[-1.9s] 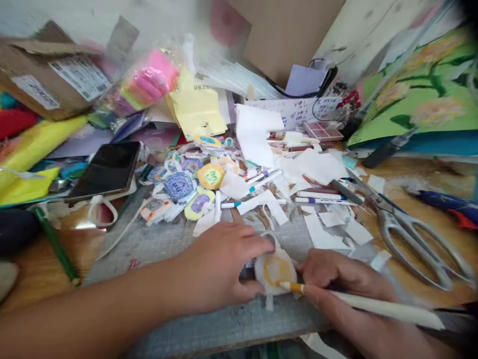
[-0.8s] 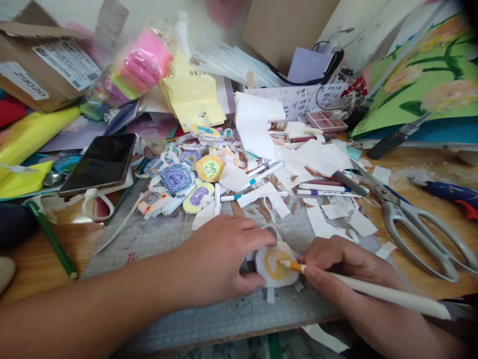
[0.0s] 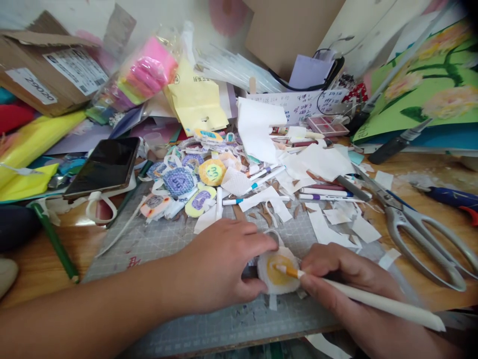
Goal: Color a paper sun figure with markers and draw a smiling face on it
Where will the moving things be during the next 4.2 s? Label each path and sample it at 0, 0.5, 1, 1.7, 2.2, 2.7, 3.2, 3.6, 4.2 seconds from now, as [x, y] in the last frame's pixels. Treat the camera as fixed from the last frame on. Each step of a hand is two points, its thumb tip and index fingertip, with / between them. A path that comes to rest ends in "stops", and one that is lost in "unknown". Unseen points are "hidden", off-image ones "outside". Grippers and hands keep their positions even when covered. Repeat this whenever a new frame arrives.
white marker with orange-yellow tip: [358, 295] [352, 290] [346, 292] [361, 280] [360, 279] [372, 277] [360, 273] [359, 279] [351, 283]
right hand: [305, 274]/[311, 289] [300, 270]/[304, 283] [296, 274]/[302, 282] [312, 256]/[318, 272] [308, 256]/[314, 272] [317, 256]/[328, 272] [314, 254]/[324, 272] [307, 261]/[318, 277] [304, 264]/[313, 279]

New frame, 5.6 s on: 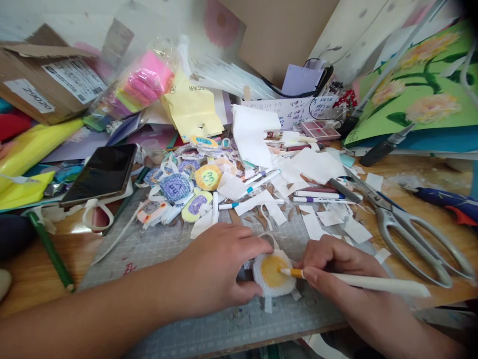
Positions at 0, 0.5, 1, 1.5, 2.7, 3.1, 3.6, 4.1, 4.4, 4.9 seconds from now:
white marker with orange-yellow tip: [354, 281] [344, 273] [367, 278] [357, 292] [365, 282] [365, 283] [360, 278] [353, 278] [346, 280] [345, 281]
right hand: [303, 263]/[314, 279] [299, 257]/[309, 270] [313, 263]/[326, 280] [304, 276]/[317, 294] [312, 265]/[326, 284] [310, 262]/[324, 283] [308, 259]/[322, 279] [302, 261]/[315, 279] [298, 263]/[310, 279] [297, 271]/[312, 287]

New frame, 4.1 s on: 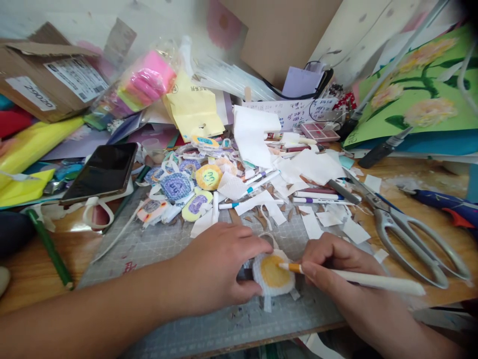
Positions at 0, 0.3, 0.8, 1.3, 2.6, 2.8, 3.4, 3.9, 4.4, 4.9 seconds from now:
white marker with orange-yellow tip: [351, 277] [344, 279] [344, 280] [341, 285] [335, 283] [338, 286] [350, 271] [352, 280] [346, 284] [344, 288]
right hand: [301, 260]/[314, 278] [297, 263]/[309, 279] [296, 270]/[311, 286] [295, 276]/[309, 291] [290, 271]/[298, 281] [292, 272]/[303, 284] [304, 256]/[318, 273] [302, 270]/[316, 287] [298, 275]/[313, 292] [298, 273]/[311, 288]

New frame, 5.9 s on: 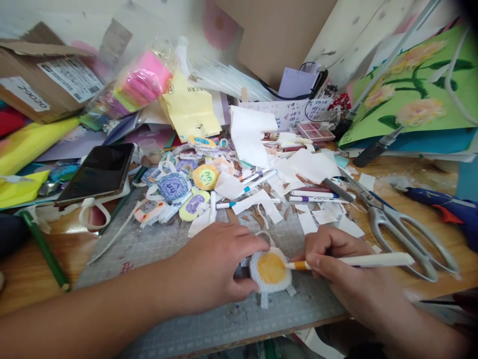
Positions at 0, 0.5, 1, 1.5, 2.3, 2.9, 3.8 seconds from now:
paper sun figure with yellow center: [270, 269] [270, 268] [270, 270] [275, 271] [270, 283] stops
white marker with orange-yellow tip: [350, 262] [335, 262] [359, 248] [404, 274] [328, 261] [307, 282] [295, 269]
left hand: [256, 287]/[269, 255] [256, 289]/[268, 256] [256, 287]/[269, 253] [253, 262]/[255, 248] [247, 276]/[261, 240] [245, 286]/[269, 258] [275, 291]/[269, 274]
right hand: [304, 250]/[319, 267] [293, 251]/[305, 265] [325, 233]/[334, 249] [353, 256]/[347, 256] [282, 255]/[283, 250] [262, 279]/[263, 279] [304, 272]/[303, 266]

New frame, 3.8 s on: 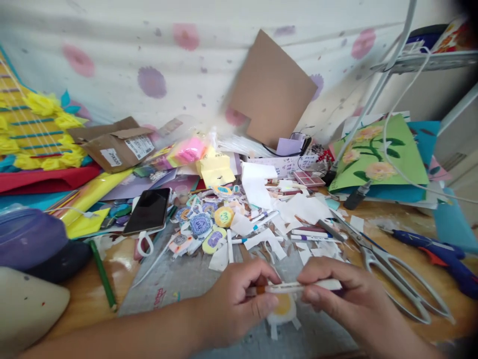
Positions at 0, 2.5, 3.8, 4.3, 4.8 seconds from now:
white marker with orange-yellow tip: [294, 287] hidden [287, 224] stops
white marker with blue tip: [265, 219] hidden [327, 267] [325, 270] [327, 271]
left hand: [281, 301]/[278, 296] [290, 309]/[274, 320] [272, 323]/[269, 295] stops
right hand: [301, 291]/[300, 286] [297, 290]/[292, 299] [299, 263]/[310, 276] [298, 268]/[311, 281] [298, 269]/[313, 282]

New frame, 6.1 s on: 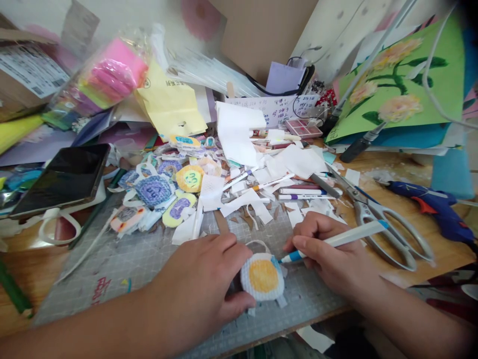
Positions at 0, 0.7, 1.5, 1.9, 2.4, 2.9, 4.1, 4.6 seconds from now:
white marker with blue tip: [334, 242] [341, 269] [344, 269] [344, 265] [346, 263] [348, 268] [340, 269] [340, 269]
left hand: [247, 299]/[249, 268] [243, 296]/[239, 273] [245, 299]/[238, 274] [245, 297]/[239, 273] [245, 296]/[239, 272] [245, 295]/[237, 272] [241, 299]/[249, 260] [242, 299]/[248, 259]
right hand: [293, 235]/[307, 250] [294, 259]/[307, 269] [296, 260]/[310, 273] [295, 255]/[310, 271] [296, 254]/[313, 272] [299, 259]/[313, 274] [301, 259]/[305, 264] [302, 260]/[309, 272]

